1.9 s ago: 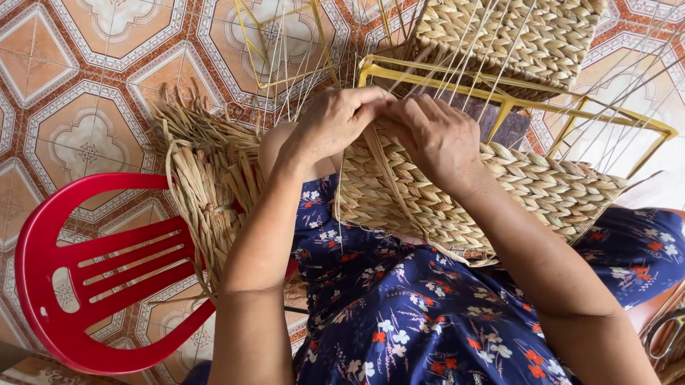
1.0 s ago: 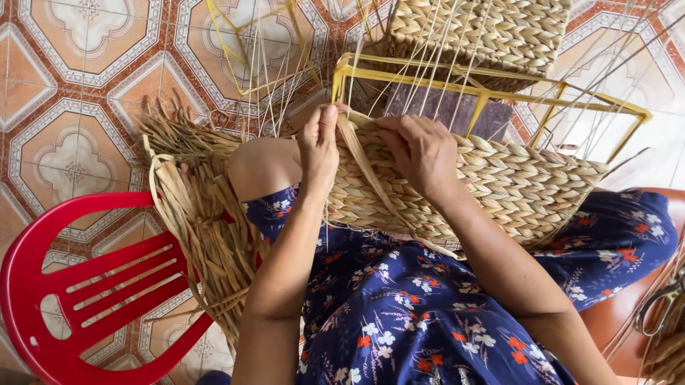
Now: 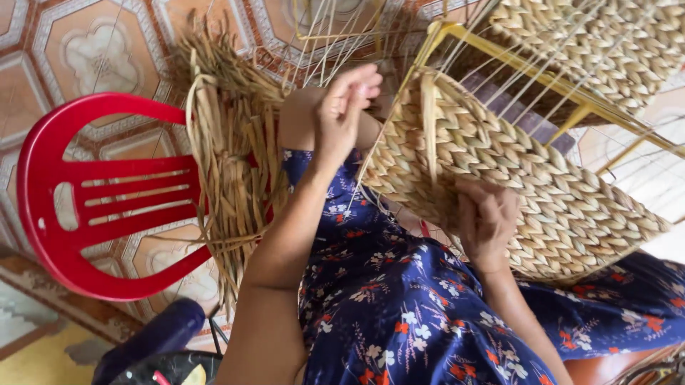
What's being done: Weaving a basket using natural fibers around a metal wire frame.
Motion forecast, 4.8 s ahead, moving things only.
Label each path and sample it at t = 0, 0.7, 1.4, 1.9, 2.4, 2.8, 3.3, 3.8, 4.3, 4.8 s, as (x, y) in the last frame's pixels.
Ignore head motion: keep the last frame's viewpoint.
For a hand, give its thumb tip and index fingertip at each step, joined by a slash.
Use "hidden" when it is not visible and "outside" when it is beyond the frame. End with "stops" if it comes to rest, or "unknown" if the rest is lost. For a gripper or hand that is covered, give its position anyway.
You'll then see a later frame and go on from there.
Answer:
partly woven basket on yellow wire frame: (508, 166) (496, 166) (517, 165) (547, 173) (539, 171) (550, 175) (551, 175) stops
dried fiber weaving strand: (430, 134) (430, 134) (430, 134) (430, 134) (440, 173) (450, 175) (445, 176) (445, 176) (520, 140) (569, 92)
long dried fiber strand: hidden hidden (209, 97) (421, 196) (523, 194) (633, 191) (515, 117) (539, 137) (599, 171) (581, 192)
left hand: (359, 84)/(365, 68) (244, 157)/(249, 164) (215, 91)/(223, 85) (478, 205)/(463, 203) (437, 75)/(434, 61) (445, 71)/(445, 67) (444, 80)/(441, 77) (448, 82)/(446, 72) (466, 74)/(470, 71) (467, 78)/(467, 72)
right hand: (468, 190)/(467, 185) (449, 195)/(445, 189) (452, 193)/(448, 186) (504, 213)/(506, 194) unknown

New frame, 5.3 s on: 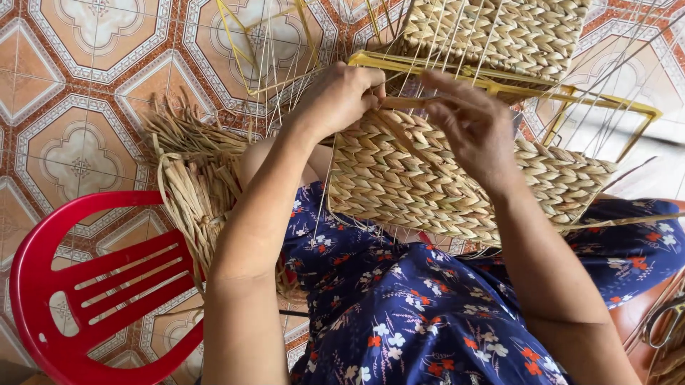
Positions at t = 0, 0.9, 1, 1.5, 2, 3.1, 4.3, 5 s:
long dried fiber strand: (471, 190) (495, 208) (499, 203) (476, 87) (491, 87) hidden hidden hidden
left hand: (377, 99)/(377, 100) (382, 78)/(375, 72) (378, 84)/(379, 81) (382, 97)/(376, 97) (387, 94)/(389, 89) (400, 110)/(411, 100) (396, 100)/(392, 97) (409, 113)/(416, 111)
right hand: (433, 108)/(421, 100) (389, 132)/(407, 115) (395, 122)/(406, 113) (408, 117)/(406, 105) (463, 102)/(445, 109) (403, 121)/(414, 115) (424, 107)/(424, 96) (471, 126)/(480, 113)

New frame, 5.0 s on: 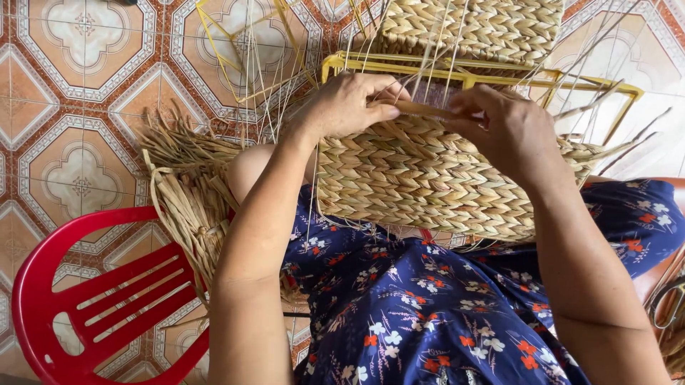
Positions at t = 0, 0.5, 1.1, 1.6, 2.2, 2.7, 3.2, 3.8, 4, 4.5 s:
left hand: (391, 109)/(397, 107) (376, 77)/(372, 74) (409, 98)/(399, 106) (394, 101)/(395, 93) (403, 111)/(413, 106) (413, 92)/(415, 104) (407, 88)/(411, 91) (417, 101)/(411, 73) (414, 95)/(410, 82) (416, 102)/(419, 103)
right hand: (451, 118)/(460, 104) (410, 136)/(433, 110) (423, 102)/(428, 100) (427, 74)/(426, 74) (480, 103)/(484, 78) (492, 144)/(497, 134) (467, 159)/(484, 152) (606, 156)/(608, 157) (635, 165)/(636, 149) (477, 136)/(481, 136)

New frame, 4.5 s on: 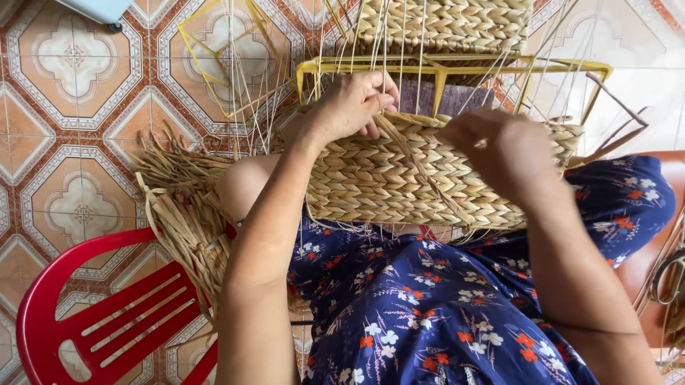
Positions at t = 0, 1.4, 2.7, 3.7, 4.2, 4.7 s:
left hand: (392, 99)/(395, 99) (401, 107)/(406, 105) (398, 103)/(405, 91) (410, 85)/(414, 82) (429, 118)/(424, 88) (423, 109)/(413, 98)
right hand: (452, 126)/(457, 126) (467, 114)/(474, 104) (430, 83)/(434, 94) (489, 132)/(503, 134) (483, 113)/(492, 109) (438, 110)/(435, 98)

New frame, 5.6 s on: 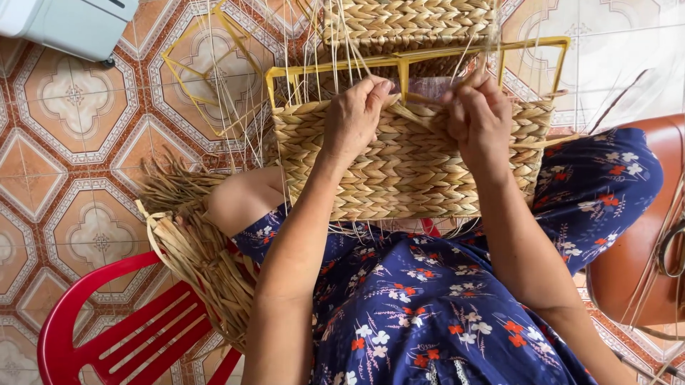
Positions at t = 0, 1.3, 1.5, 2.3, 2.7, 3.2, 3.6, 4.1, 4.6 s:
partly woven basket on yellow wire frame: (411, 134) (401, 136) (400, 134) (395, 127) (384, 128) (387, 137) (392, 131) (402, 122) (409, 161)
long dried fiber strand with dark tip: hidden hidden hidden hidden hidden hidden (197, 296) (148, 268) (243, 198)
left hand: (385, 85)/(388, 87) (274, 143)/(259, 125) (301, 179)/(281, 153) (259, 221)/(251, 213) (234, 276)/(226, 268) (80, 359)/(81, 357) (208, 279)/(204, 283) (144, 269)/(148, 267) (239, 215)/(266, 203)
right hand: (466, 84)/(462, 91) (515, 97)/(503, 100) (515, 99)/(501, 99) (523, 97)/(505, 97) (510, 104)/(493, 102) (504, 113)/(491, 113) unknown

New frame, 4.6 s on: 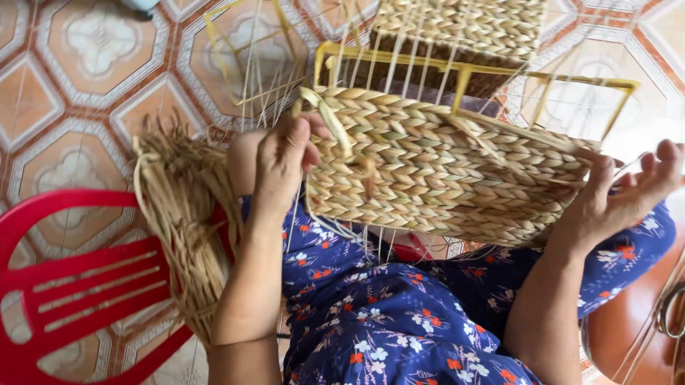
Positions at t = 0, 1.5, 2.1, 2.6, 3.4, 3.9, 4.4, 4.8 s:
long dried fiber strand with dark tip: (305, 112) (413, 217) (414, 237) (415, 252) (431, 243) (392, 230) (416, 237) (431, 237)
metal scissors: (672, 308) (672, 308) (672, 308) (672, 308) outside (640, 296) (572, 292) (564, 275)
left hand: (298, 124)/(320, 129) (473, 194)/(470, 201) (442, 193)/(450, 220) (464, 211)/(470, 229) (469, 194)/(481, 206) (466, 199)/(467, 193) (499, 223)/(500, 205) (518, 235)/(522, 216)
right hand: (607, 155)/(655, 146) (572, 175)/(555, 157) (560, 178)/(543, 165) (503, 189)/(504, 195) (675, 343)/outside (665, 343)/(681, 331) (562, 330)/(573, 283) (558, 303)/(564, 267)

